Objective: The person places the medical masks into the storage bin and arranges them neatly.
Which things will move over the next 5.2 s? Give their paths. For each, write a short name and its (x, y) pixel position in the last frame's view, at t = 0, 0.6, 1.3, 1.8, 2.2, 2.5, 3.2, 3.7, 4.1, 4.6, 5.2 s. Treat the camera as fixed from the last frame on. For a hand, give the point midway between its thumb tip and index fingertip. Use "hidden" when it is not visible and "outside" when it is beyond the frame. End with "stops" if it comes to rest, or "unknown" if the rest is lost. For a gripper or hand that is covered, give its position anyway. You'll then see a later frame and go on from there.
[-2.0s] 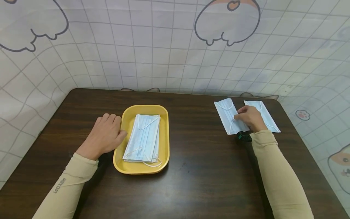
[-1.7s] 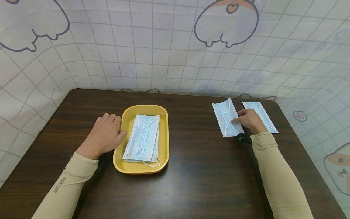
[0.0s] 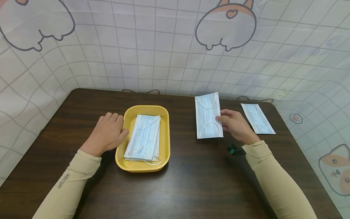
light blue medical mask: (208, 116) (197, 116) (174, 119) (159, 127) (151, 130) (147, 129) (143, 129) (143, 133) (146, 136) stops
right hand: (213, 116) (202, 115) (180, 118) (163, 124) (154, 125) (150, 123) (147, 125) (151, 128) (164, 122) (179, 115) (203, 109)

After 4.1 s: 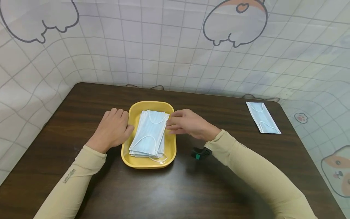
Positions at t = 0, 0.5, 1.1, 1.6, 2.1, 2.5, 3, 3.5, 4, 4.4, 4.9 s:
right hand: (169, 119) (184, 112) (209, 107) (224, 104) (240, 102) (252, 103) (256, 105) (266, 109) (268, 114) (266, 117) (261, 118)

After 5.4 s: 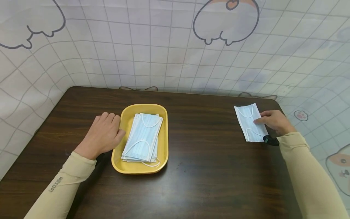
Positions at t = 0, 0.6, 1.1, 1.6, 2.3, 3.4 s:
light blue medical mask: (251, 123) (248, 125) (246, 127) (235, 126) (205, 127) (179, 124)
right hand: (253, 119) (246, 119) (241, 120) (235, 117) (218, 112) (193, 113)

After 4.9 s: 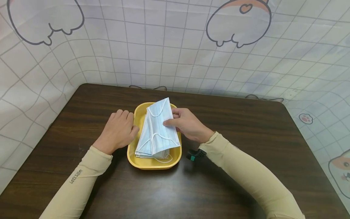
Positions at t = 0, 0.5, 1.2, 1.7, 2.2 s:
light blue medical mask: (162, 127) (156, 128) (153, 131) (156, 135) (156, 135)
right hand: (163, 119) (157, 120) (160, 127) (174, 123) (194, 119)

